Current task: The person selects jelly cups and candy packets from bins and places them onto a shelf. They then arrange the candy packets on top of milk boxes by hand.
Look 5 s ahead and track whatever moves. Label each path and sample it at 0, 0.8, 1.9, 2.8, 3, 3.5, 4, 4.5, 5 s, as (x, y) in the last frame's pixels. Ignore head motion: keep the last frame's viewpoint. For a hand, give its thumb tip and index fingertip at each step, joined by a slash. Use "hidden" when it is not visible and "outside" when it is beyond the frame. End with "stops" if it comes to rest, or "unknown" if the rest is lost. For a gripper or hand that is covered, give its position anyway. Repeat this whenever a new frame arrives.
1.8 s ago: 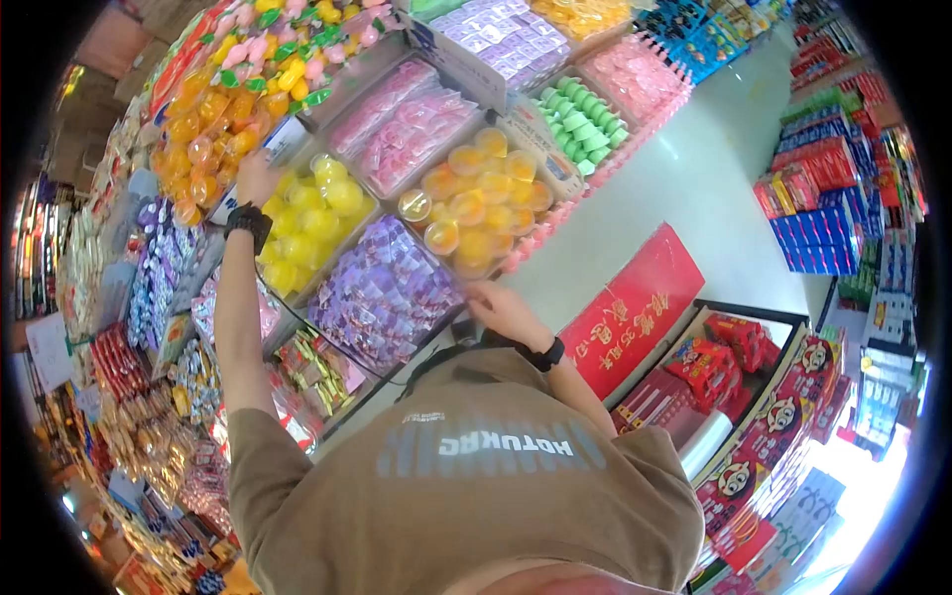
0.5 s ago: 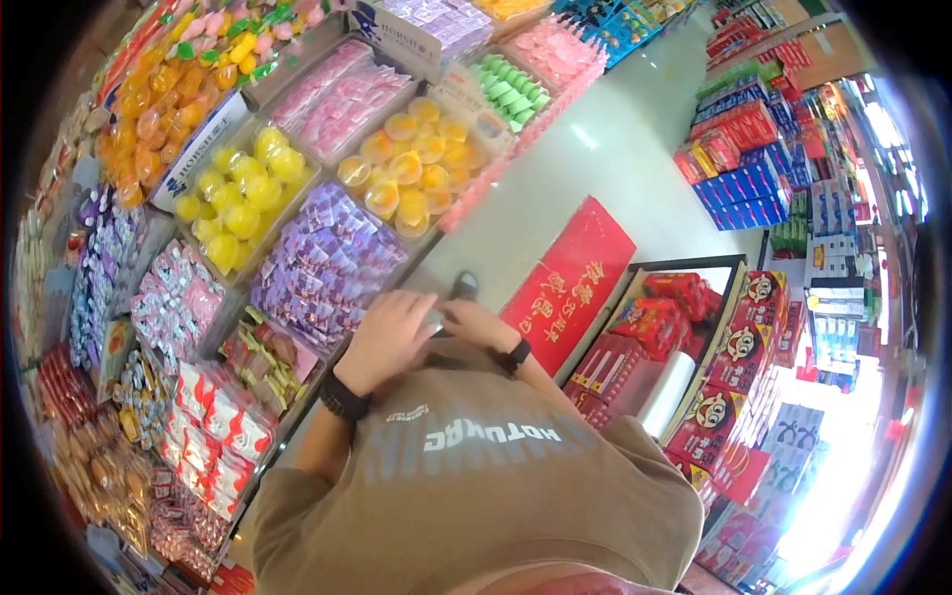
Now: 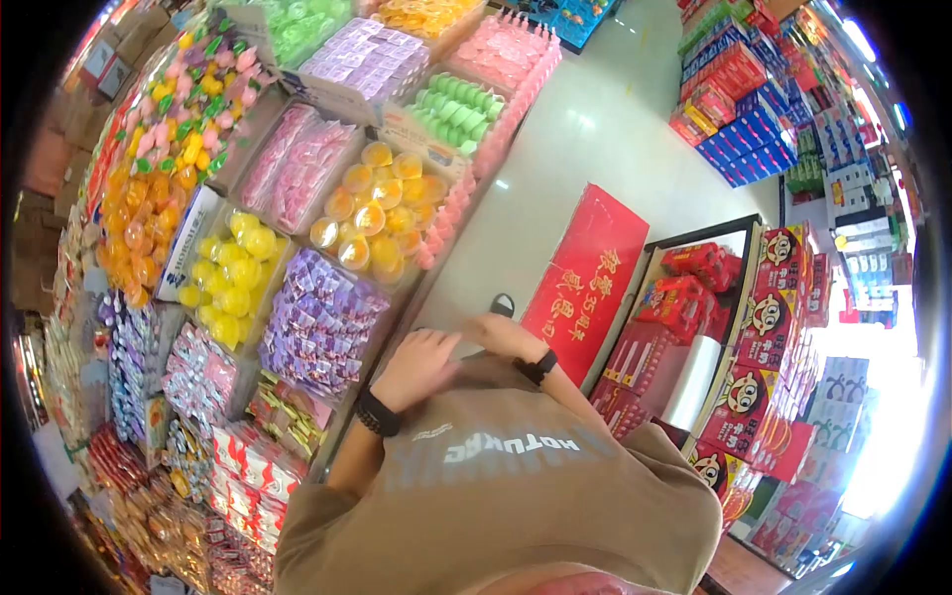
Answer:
left hand: (459, 364)/(456, 337) (562, 271)/(556, 251) (488, 139)/(482, 136) (511, 112)/(493, 104) (497, 108)/(478, 104) (448, 132)/(434, 122) (450, 134)/(445, 135) (455, 128)/(451, 131) (483, 140)/(473, 133)
right hand: (472, 337)/(469, 325) (583, 262)/(581, 253) (552, 121)/(544, 116) (535, 51)/(529, 48) (520, 41)/(514, 35) (490, 65)/(477, 52) stops

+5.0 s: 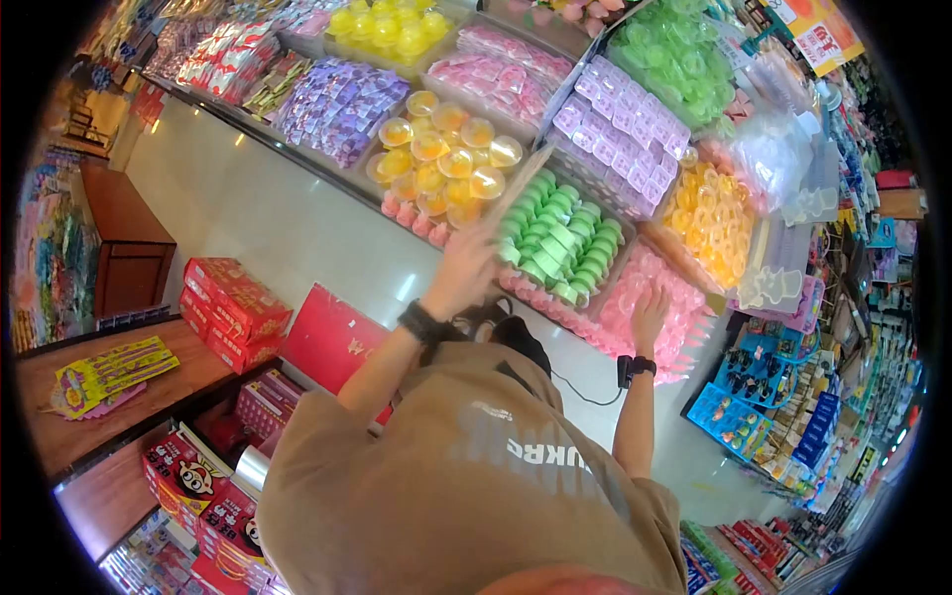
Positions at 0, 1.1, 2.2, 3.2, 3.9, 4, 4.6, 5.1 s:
pink candy packet: hidden hidden (457, 197) (453, 292) (345, 512) (331, 537) outside outside
left hand: (493, 262)/(500, 248) (520, 88)/(518, 73) (430, 200)/(450, 189) (443, 292)/(456, 297) (357, 465)/(365, 464) (346, 495)/(357, 497) (258, 558)/(260, 578) (268, 555)/(266, 576)
right hand: (642, 295)/(654, 279) (541, 252)/(542, 241) (468, 239)/(465, 236) (438, 318)/(448, 317) (339, 484)/(351, 484) (327, 506)/(337, 509) (258, 571)/(254, 576) (263, 571)/(260, 575)

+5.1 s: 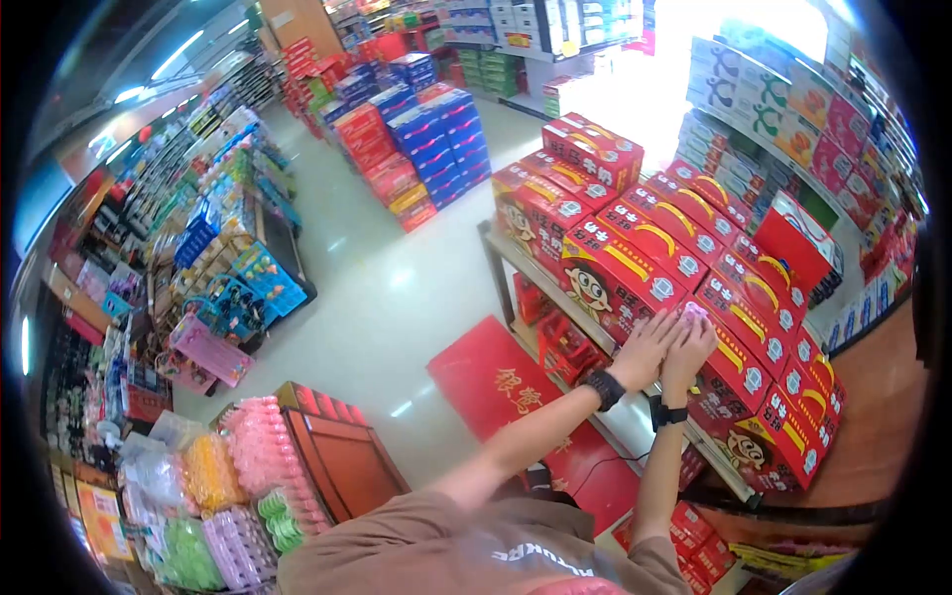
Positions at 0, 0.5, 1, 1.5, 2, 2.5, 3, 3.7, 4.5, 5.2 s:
pink candy packet: hidden hidden hidden hidden hidden hidden outside (486, 443) (678, 303) (681, 299)
left hand: (662, 359)/(681, 321) (444, 486)/(439, 470) outside outside outside outside outside (470, 472)/(472, 458) (676, 320)/(686, 303) (494, 476)/(498, 465)
right hand: (687, 325)/(698, 313) (580, 397)/(580, 385) (354, 585)/(347, 582) outside outside outside (311, 589)/(309, 584) (490, 453)/(495, 430) (684, 323)/(693, 305) (686, 310)/(691, 295)

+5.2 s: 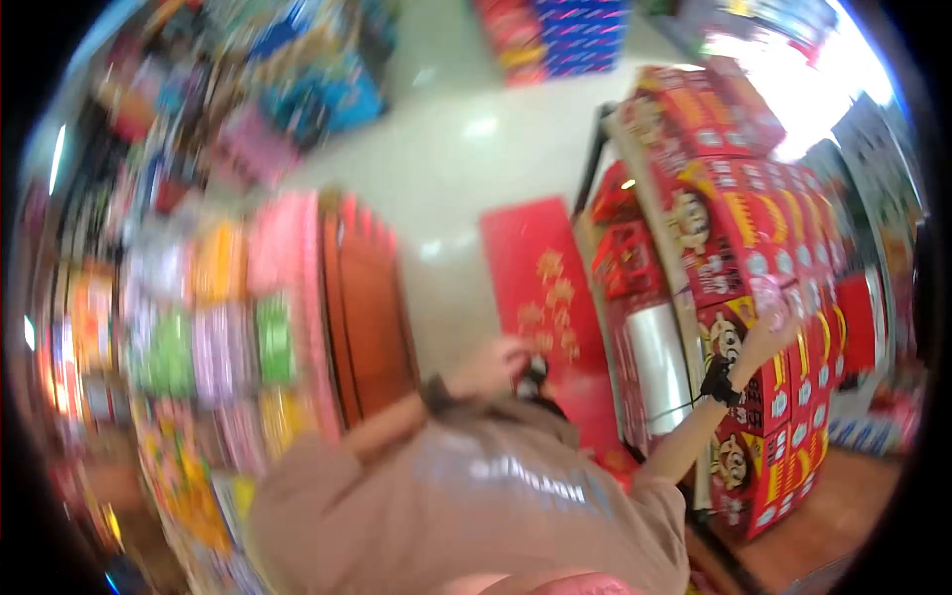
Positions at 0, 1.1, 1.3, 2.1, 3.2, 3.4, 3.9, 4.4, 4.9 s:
pink candy packet: hidden hidden hidden (223, 432) (630, 351) (720, 317) (762, 271) stops
left hand: (527, 359)/(535, 349) (242, 450)/(241, 448) (239, 430)/(236, 428) (223, 435)/(224, 432) (620, 352)/(625, 340) (709, 314)/(720, 300) (760, 266)/(760, 260) (721, 280)/(726, 266) (500, 365)/(508, 357)
right hand: (775, 302)/(784, 292) (271, 488)/(266, 483) (286, 476)/(279, 469) (318, 432)/(317, 424) (640, 365)/(644, 356) (708, 337)/(726, 329) (758, 301)/(777, 293) (754, 291)/(768, 287) (666, 301)/(664, 292)

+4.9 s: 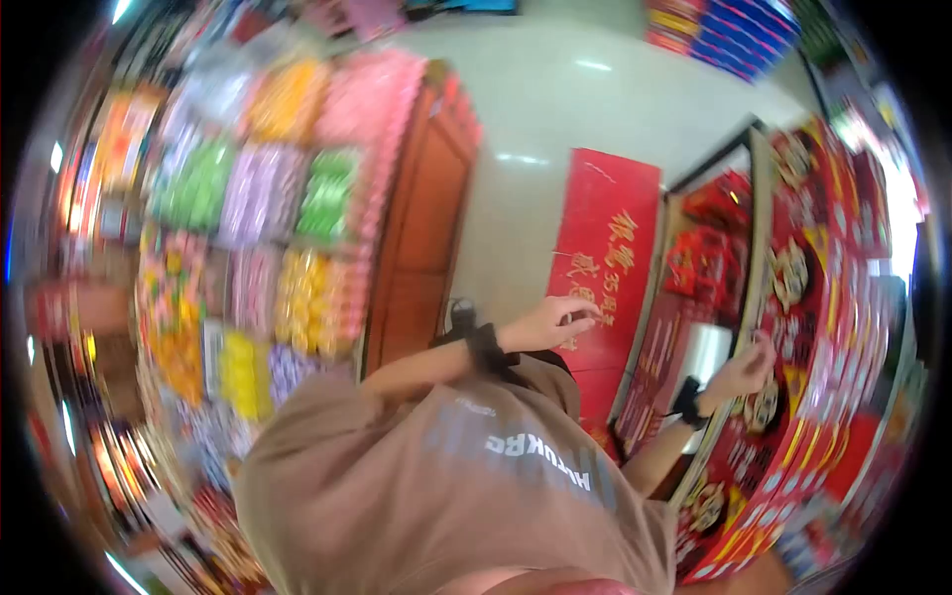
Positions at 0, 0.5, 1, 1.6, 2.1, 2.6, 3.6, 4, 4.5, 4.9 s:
pink candy packet: hidden hidden hidden hidden (230, 313) (261, 295) (803, 442) (813, 436) (813, 424) hidden
left hand: (591, 322)/(598, 316) (332, 290)/(343, 280) (234, 308)/(234, 305) (257, 310)/(249, 311) (240, 310)/(232, 303) (288, 318)/(277, 300) (763, 433)/(802, 432) (771, 429)/(802, 431) (649, 343)/(670, 330) (490, 297)/(496, 273)
right hand: (759, 341)/(761, 332) (440, 272)/(437, 270) (329, 293)/(329, 291) (260, 311)/(254, 306) (235, 311)/(236, 303) (278, 299)/(276, 292) (796, 432)/(811, 433) (806, 427)/(815, 427) (794, 431)/(802, 429) (529, 311)/(523, 295)

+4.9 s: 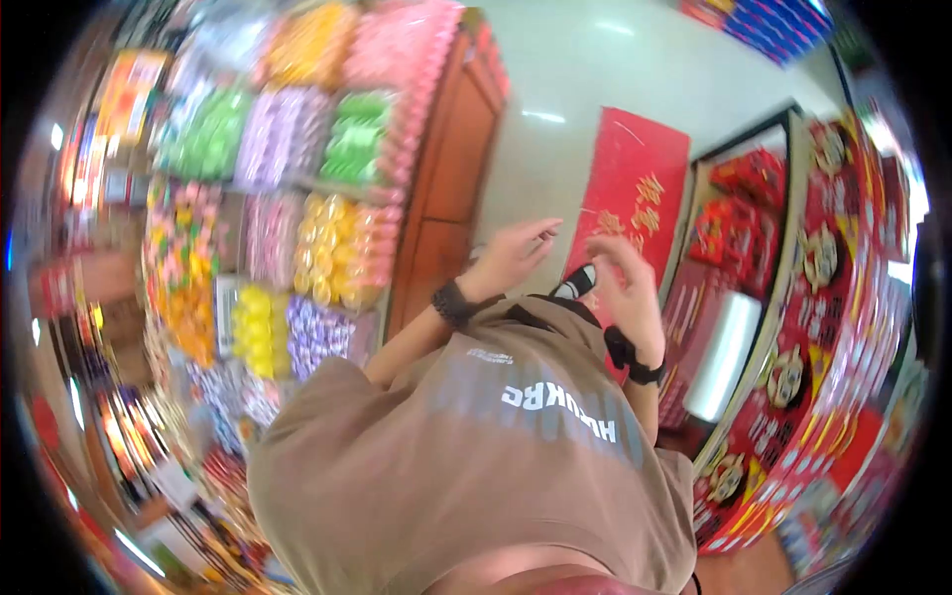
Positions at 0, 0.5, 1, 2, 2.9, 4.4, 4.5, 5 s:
pink candy packet: hidden hidden hidden (261, 236) (368, 265) (816, 429) (816, 430) hidden
left hand: (550, 245)/(557, 220) (305, 253)/(303, 236) (266, 267)/(259, 262) (269, 247)/(264, 247) (360, 264)/(363, 256) (789, 429)/(798, 430) (769, 397)/(782, 399) (555, 224)/(560, 211)
right hand: (597, 262)/(592, 244) (302, 260)/(297, 254) (259, 258)/(260, 259) (254, 230)/(255, 225) (368, 262)/(373, 271) (818, 425)/(820, 430) (817, 427)/(819, 431) (744, 310)/(747, 308)

